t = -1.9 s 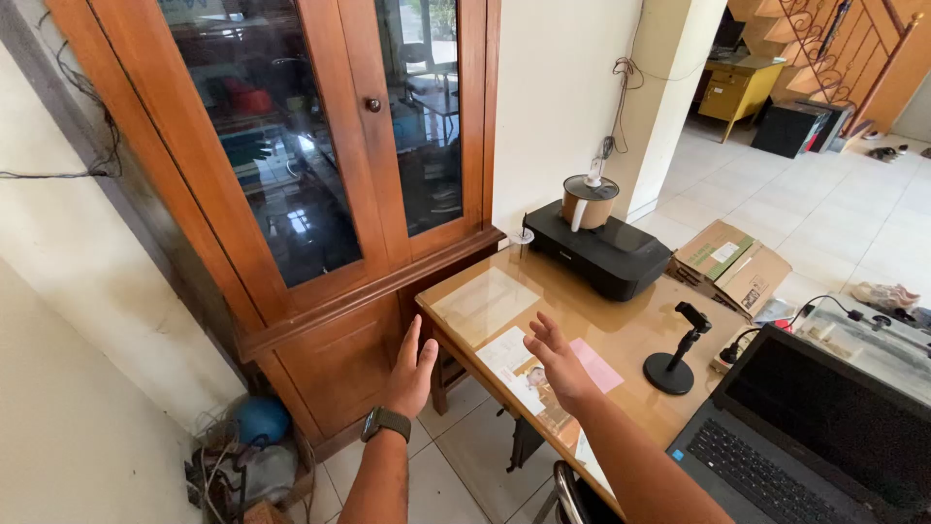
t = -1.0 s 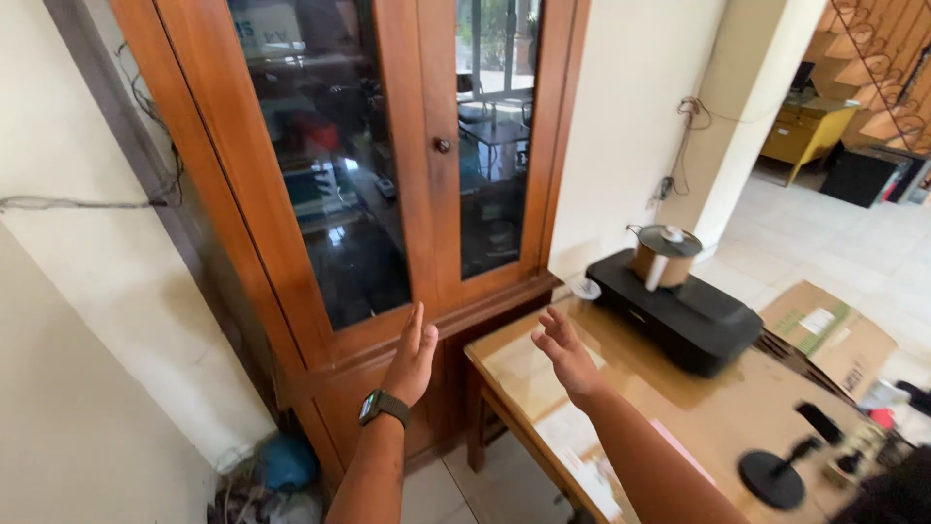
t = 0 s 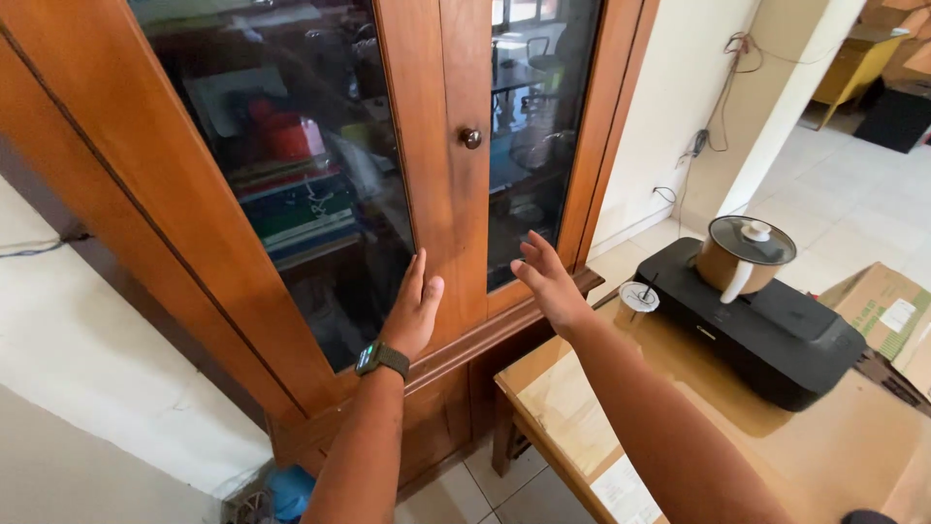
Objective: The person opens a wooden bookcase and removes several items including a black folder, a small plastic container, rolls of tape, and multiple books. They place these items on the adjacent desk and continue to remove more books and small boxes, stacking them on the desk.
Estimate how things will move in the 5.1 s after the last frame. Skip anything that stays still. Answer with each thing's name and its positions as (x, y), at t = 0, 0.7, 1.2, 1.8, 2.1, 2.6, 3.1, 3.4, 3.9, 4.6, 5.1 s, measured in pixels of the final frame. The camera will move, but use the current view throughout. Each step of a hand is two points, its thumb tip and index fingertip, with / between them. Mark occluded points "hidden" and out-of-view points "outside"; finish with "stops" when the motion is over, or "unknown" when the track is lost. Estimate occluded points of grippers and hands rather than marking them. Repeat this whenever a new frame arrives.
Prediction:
wooden glass cabinet door with knob: (531, 116) (531, 116) (524, 119) (531, 125) (577, 129) (692, 150) (675, 133) stops
wooden glass cabinet door without knob: (294, 160) (294, 160) (294, 160) (294, 160) (294, 160) (294, 160) (294, 160) (294, 160) (284, 150) (293, 147) (225, 236)
left hand: (439, 277)/(421, 249) (435, 232)/(411, 207) (441, 224)/(416, 189) (453, 219)/(429, 188) (531, 227)/(528, 209) (620, 256)/(631, 222) (557, 245)/(555, 207) (479, 237)/(467, 193) (408, 260)/(373, 213) (374, 309)/(334, 257) (338, 428)/(288, 359)
right hand: (515, 261)/(531, 233) (484, 187)/(493, 162) (460, 145)/(455, 136) (478, 154)/(474, 151) (560, 186)/(551, 174) (693, 224)/(694, 218) (748, 216)/(801, 198) (522, 221)/(519, 204) (413, 178)/(410, 172) (431, 188)/(430, 187) (360, 404)/(372, 374)

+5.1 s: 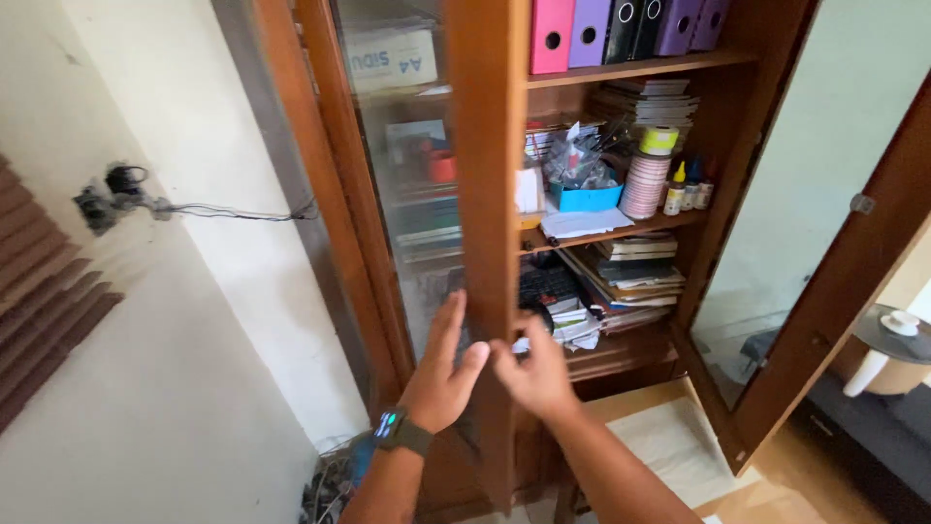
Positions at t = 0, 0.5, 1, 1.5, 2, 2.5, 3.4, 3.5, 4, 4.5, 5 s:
wooden glass cabinet door without knob: (429, 218) (262, 264) (222, 275) (277, 117) stops
black folder with white sheets: hidden (416, 15) (416, 15) (416, 15) (416, 15) (416, 15) (416, 15) (416, 15) (406, 11) outside outside
left hand: (482, 347)/(460, 296) (279, 397)/(276, 371) (196, 408)/(176, 396) (254, 378)/(178, 354) (398, 286)/(388, 225) (445, 154)/(427, 100) (437, 19)/outside stops
right hand: (494, 344)/(505, 327) (315, 457)/(316, 416) (408, 376)/(410, 358) (461, 340)/(462, 325) (520, 228)/(524, 206) (501, 112)/(505, 85) (457, 61)/(459, 19) (458, 70)/(461, 29) (450, 60)/(449, 40) (447, 37)/(452, 27) (468, 13)/outside

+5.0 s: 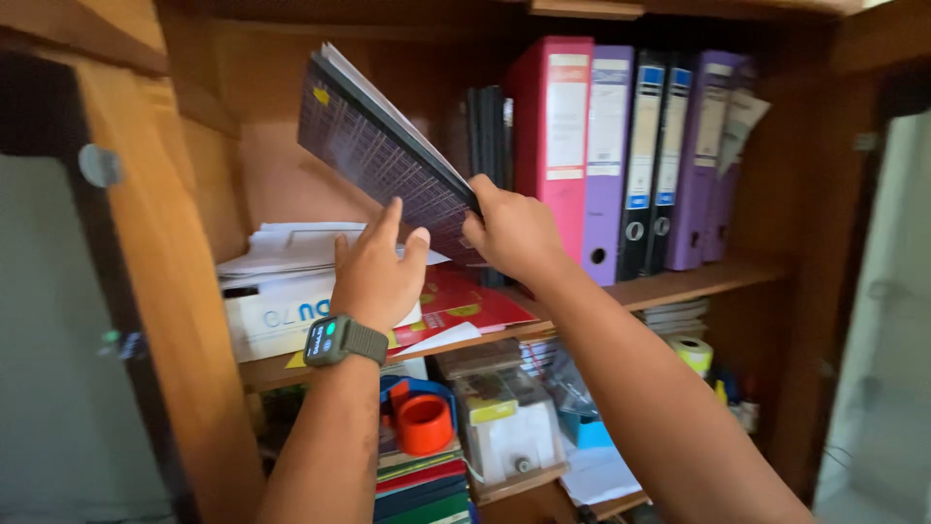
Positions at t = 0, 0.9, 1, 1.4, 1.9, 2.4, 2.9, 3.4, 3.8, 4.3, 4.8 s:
black folder with white sheets: (390, 157) outside outside outside hidden outside outside outside outside hidden hidden
left hand: (424, 229)/(394, 194) (745, 450)/(737, 394) (745, 500)/(734, 441) outside outside outside outside outside outside outside outside/(762, 517)
right hand: (468, 219)/(476, 199) (796, 515)/(805, 457) outside outside unknown

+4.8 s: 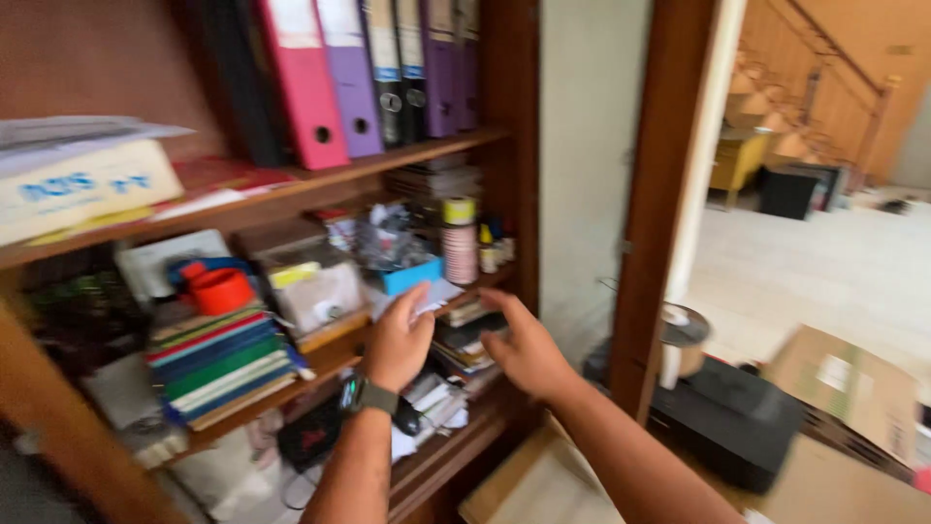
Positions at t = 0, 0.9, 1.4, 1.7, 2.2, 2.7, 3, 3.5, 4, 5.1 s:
stack of black hardcover books: (240, 80) (240, 80) (225, 53) (221, 60) (208, 60) (182, 46) (174, 31) (107, 10) (197, 176) (510, 458)
left hand: (427, 313)/(423, 285) (230, 74)/(209, 61) (230, 50)/(199, 51) (221, 51)/(212, 63) (248, 69)/(196, 59) (250, 62)/(187, 44) (212, 37)/(148, 16) (245, 69)/(97, 33) (280, 234)/(214, 222) (425, 433)/(446, 421)
right hand: (486, 338)/(487, 293) (231, 83)/(264, 47) (236, 62)/(264, 44) (228, 66)/(266, 47) (244, 89)/(247, 82) (238, 94)/(249, 85) (218, 62)/(249, 42) (230, 110)/(261, 41) (329, 260)/(300, 208) (565, 435)/(552, 428)

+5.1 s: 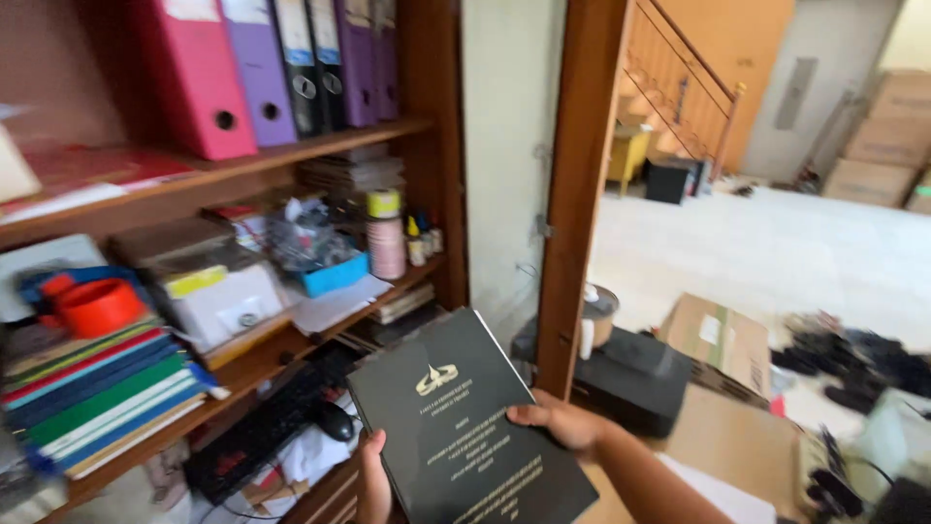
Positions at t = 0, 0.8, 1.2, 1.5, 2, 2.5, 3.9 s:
stack of black hardcover books: (465, 437) outside outside (748, 516) outside outside outside
left hand: (378, 431)/(397, 416) outside/(623, 520) outside (685, 514)/(675, 504) outside/(662, 519) outside/(663, 521) outside/(430, 495)
right hand: (513, 409)/(500, 406) outside outside outside outside outside (597, 509)/(590, 478)

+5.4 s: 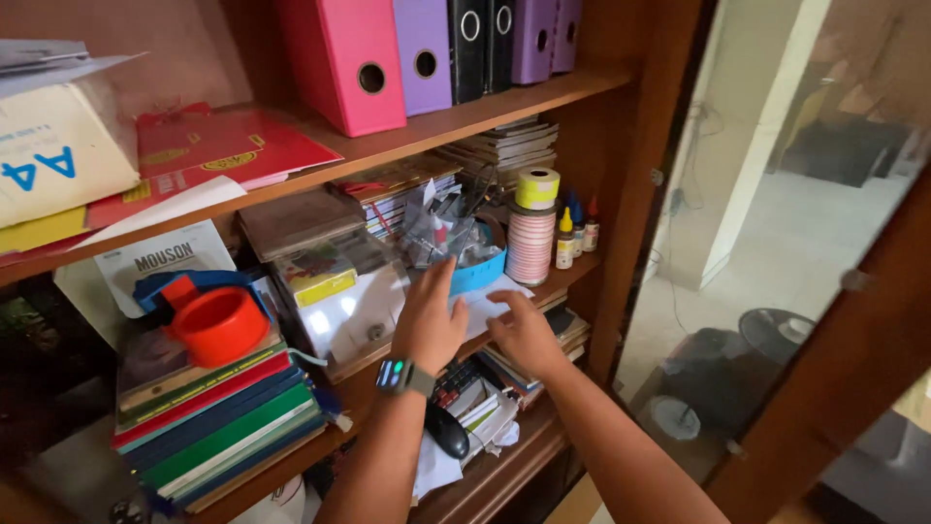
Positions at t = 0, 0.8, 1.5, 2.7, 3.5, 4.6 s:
small blue container of bags and cables: (463, 255) (469, 261) (543, 316) outside outside outside
left hand: (461, 300)/(450, 256) (442, 231)/(444, 224) (521, 302)/(511, 302) outside outside outside
right hand: (490, 323)/(491, 295) (479, 285)/(478, 271) (561, 359)/(561, 341) outside outside outside

